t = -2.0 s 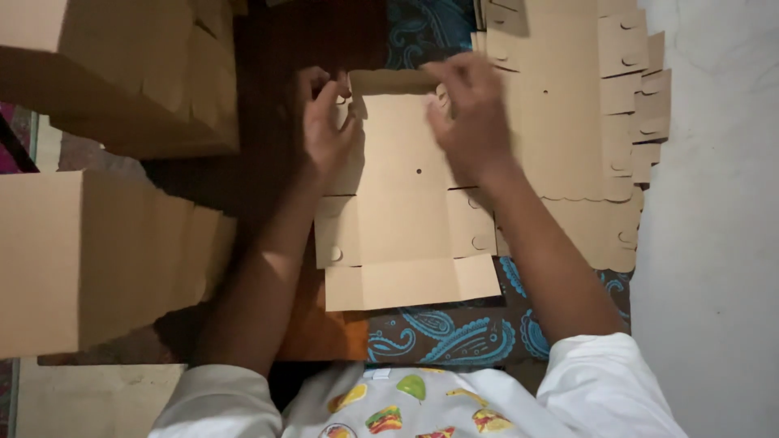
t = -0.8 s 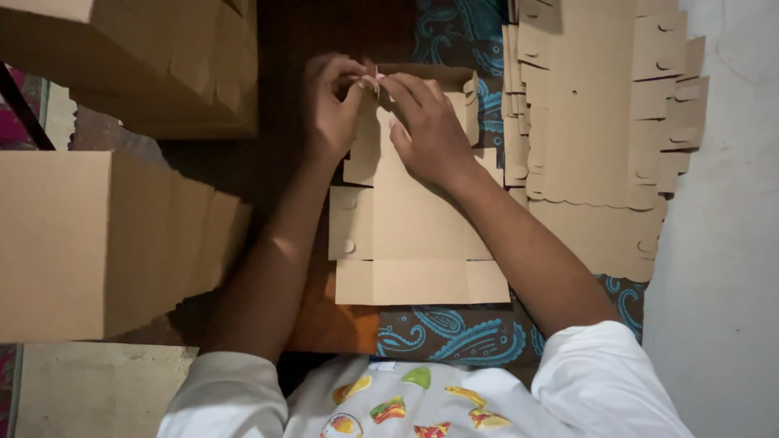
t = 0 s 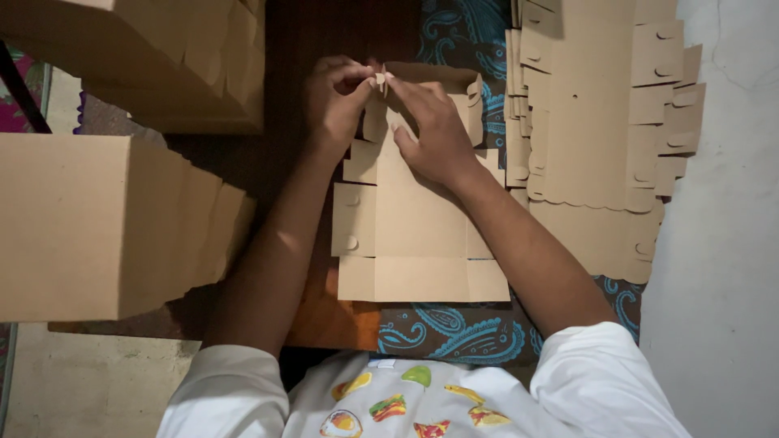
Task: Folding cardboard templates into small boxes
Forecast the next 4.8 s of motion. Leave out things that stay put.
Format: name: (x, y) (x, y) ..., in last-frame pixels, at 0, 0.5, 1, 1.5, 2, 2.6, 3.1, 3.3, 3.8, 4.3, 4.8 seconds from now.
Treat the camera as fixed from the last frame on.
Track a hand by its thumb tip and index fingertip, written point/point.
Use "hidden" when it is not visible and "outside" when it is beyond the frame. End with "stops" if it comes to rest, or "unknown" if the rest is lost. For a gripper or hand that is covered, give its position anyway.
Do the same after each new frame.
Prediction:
brown cardboard box template: (421, 178) (422, 177) (421, 178) (421, 178) (420, 177) (421, 178) (422, 179) (422, 179) (421, 177) (420, 179) (422, 150)
right hand: (398, 128)/(388, 73) (394, 127)/(385, 75) (398, 123)/(388, 79) (393, 134)/(384, 80) (390, 143)/(381, 81) (392, 137)/(378, 83) (388, 142)/(388, 78) (385, 147)/(381, 82) (468, 70)/(494, 82) (472, 78)/(483, 85) (498, 42)/(507, 28)

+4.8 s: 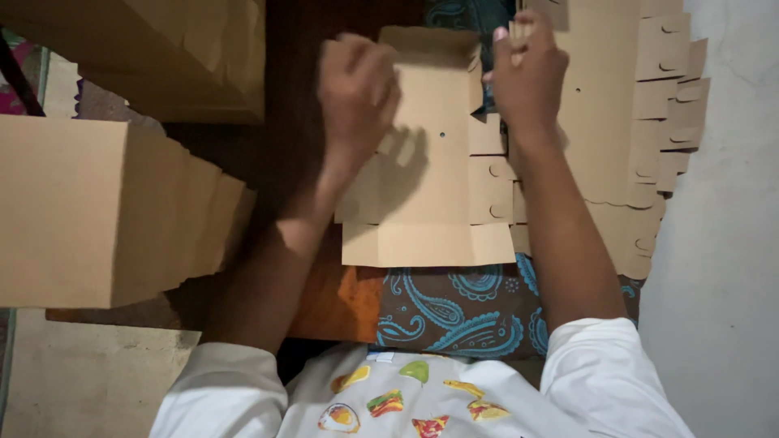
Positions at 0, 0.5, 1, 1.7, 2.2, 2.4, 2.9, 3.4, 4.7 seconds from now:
brown cardboard box template: (425, 144) (426, 146) (428, 145) (426, 120) (428, 123) (424, 122) (428, 121) stops
left hand: (386, 70)/(387, 55) (428, 237)/(458, 180) (446, 157)/(462, 76) (466, 152)/(478, 125) (455, 163)/(484, 132) (453, 163)/(484, 128) (465, 171)/(488, 135) (468, 184)/(494, 143) (470, 182)/(495, 146)
right hand: (503, 34)/(512, 20) (491, 117)/(490, 110) (498, 131)/(488, 122) (484, 147)/(486, 139) (525, 132)/(518, 120) (504, 146)/(506, 121) (487, 132)/(502, 111) (490, 135)/(507, 116) (489, 137)/(499, 127)

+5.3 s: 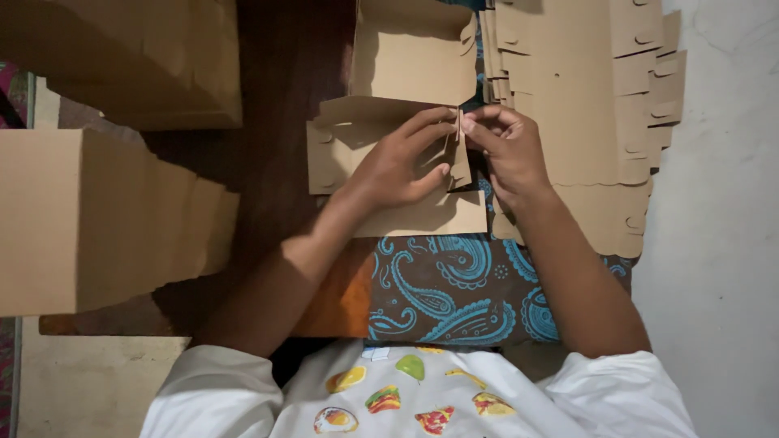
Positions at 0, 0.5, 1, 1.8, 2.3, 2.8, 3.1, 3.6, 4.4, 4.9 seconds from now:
brown cardboard box template: (405, 113) (405, 112) (404, 110) (415, 119) (413, 118) (421, 118) stops
left hand: (447, 167)/(461, 128) (448, 171)/(462, 130) (449, 166)/(459, 129) (400, 113)/(389, 121) (342, 122)/(350, 113) (364, 141)/(363, 129) (353, 156)/(360, 125) (345, 124)/(344, 105) (362, 120)/(350, 89) (362, 123)/(355, 98)
right hand: (457, 120)/(467, 111) (458, 120)/(466, 111) (457, 118)/(462, 114) (465, 127)/(469, 114) (451, 124)/(455, 110) (364, 164)/(363, 114) (371, 152)/(368, 113) (371, 153)/(367, 112) (364, 140)/(367, 118) (370, 137)/(363, 118)

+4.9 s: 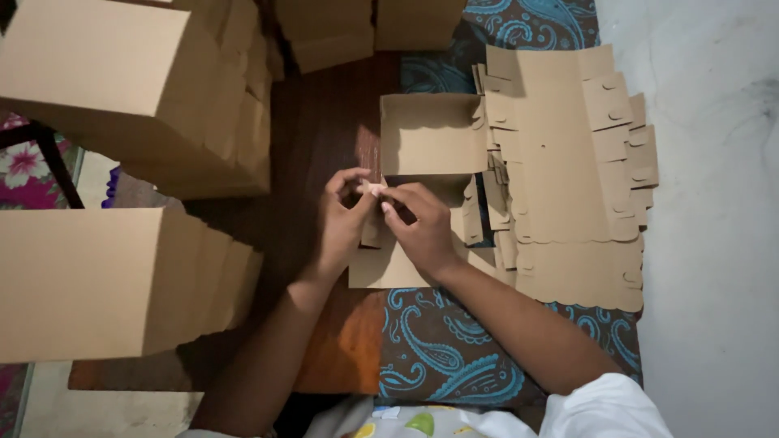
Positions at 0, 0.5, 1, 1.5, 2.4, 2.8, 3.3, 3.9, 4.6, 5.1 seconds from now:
left hand: (377, 191)/(371, 171) (374, 193)/(370, 173) (379, 190)/(369, 172) (379, 189)/(369, 172) (381, 196)/(367, 161) (381, 193)/(372, 182) (384, 193)/(382, 183) stops
right hand: (384, 204)/(378, 189) (384, 206)/(380, 192) (383, 203)/(383, 186) (383, 206)/(384, 189) (395, 197)/(393, 187) (391, 198)/(390, 188) (394, 197)/(389, 187) (390, 198)/(388, 188) (396, 204)/(395, 180) (393, 205)/(393, 184)

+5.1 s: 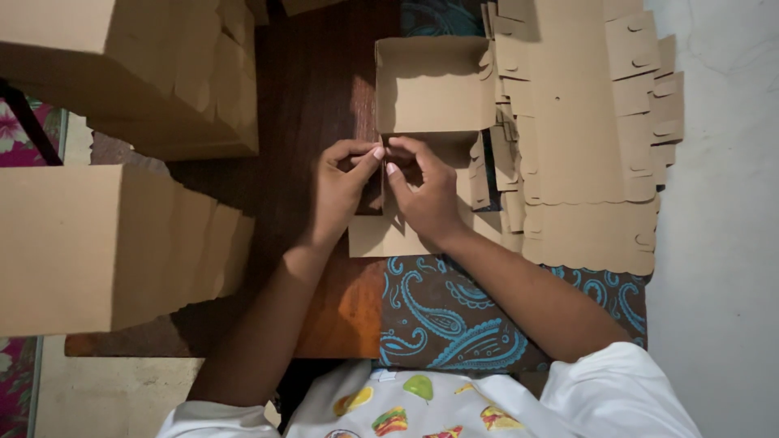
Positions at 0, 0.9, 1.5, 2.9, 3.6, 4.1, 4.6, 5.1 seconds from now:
brown cardboard box template: (431, 141) (431, 141) (430, 137) (424, 137) (424, 135) (423, 133) (434, 123) (432, 122)
left hand: (386, 149)/(381, 142) (382, 147)/(380, 137) (393, 165)/(368, 126) (482, 202)/(469, 210) (479, 179)/(466, 188) (473, 178)/(468, 178) (475, 193)/(474, 174) (475, 190)/(474, 170)
right hand: (391, 163)/(391, 139) (389, 164)/(388, 143) (400, 161)/(390, 132) (487, 166)/(481, 147) (480, 178)/(481, 145) (476, 188)/(484, 153) (479, 180)/(491, 153) (485, 175)/(496, 161)

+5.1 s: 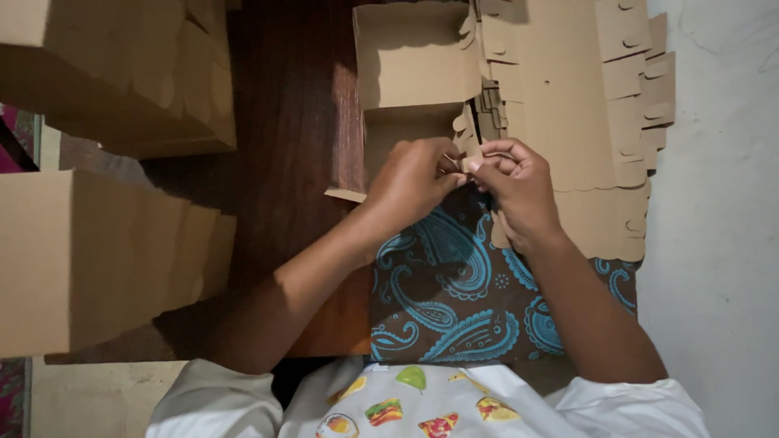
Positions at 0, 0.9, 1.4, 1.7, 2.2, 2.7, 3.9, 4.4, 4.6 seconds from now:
brown cardboard box template: (415, 109) (423, 104) (423, 104) (426, 103) stops
left hand: (461, 180)/(459, 159) (465, 179)/(469, 159) (468, 175)/(474, 152) (465, 173)/(475, 153) (466, 172)/(473, 145) (469, 171)/(477, 152) (467, 166)/(469, 159) (471, 169)/(472, 150) (476, 167)/(467, 155)

